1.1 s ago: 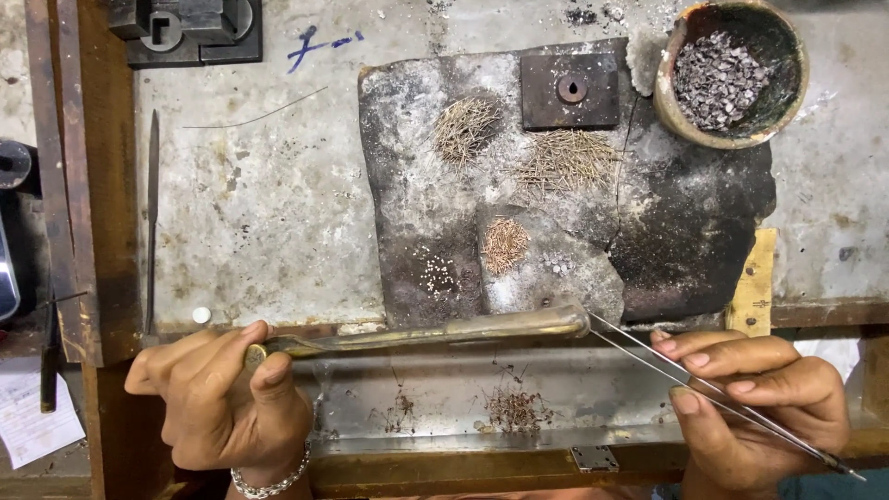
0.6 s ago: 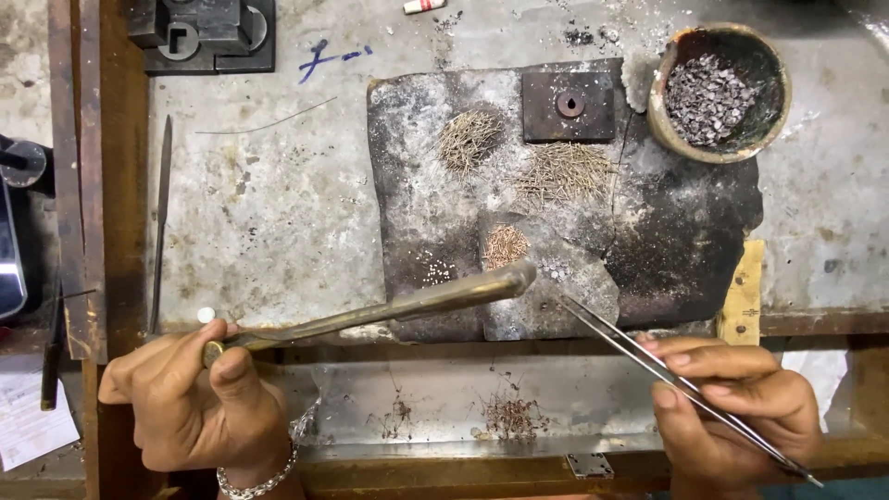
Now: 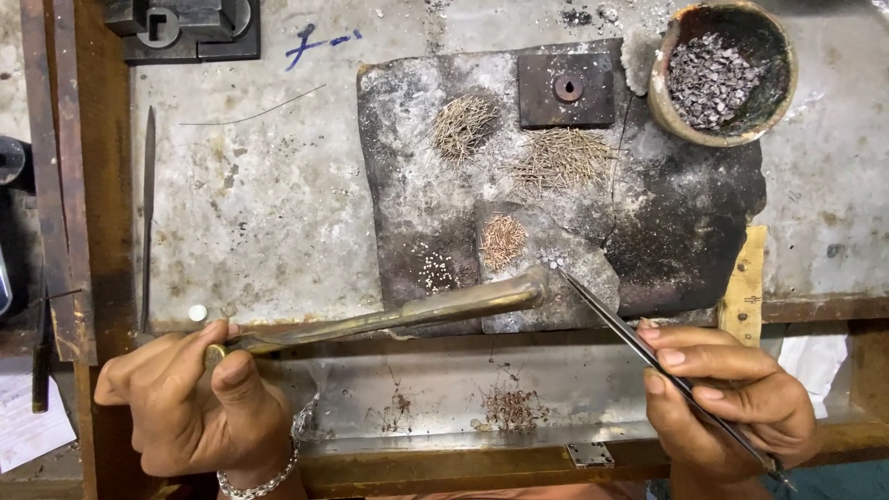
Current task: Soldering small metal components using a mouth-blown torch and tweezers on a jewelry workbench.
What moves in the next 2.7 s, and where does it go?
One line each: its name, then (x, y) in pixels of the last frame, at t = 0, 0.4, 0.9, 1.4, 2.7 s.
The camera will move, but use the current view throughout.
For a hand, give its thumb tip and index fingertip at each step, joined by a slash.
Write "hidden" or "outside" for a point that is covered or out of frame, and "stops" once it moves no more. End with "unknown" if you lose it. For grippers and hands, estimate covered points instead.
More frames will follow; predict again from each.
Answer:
brass soldering torch: (382, 319) (401, 329) (443, 327) (436, 328) (375, 298)
long steel tweezers: (676, 381) (702, 400) (736, 404) (727, 406) (646, 393)
left hand: (233, 355)/(218, 332) (251, 357)/(236, 335) (297, 343)/(286, 326) (293, 347)/(281, 327) (207, 349)/(202, 331)
right hand: (651, 382)/(691, 393) (678, 402)/(729, 413) (687, 386)/(748, 400) (687, 390)/(741, 402) (603, 381)/(647, 379)

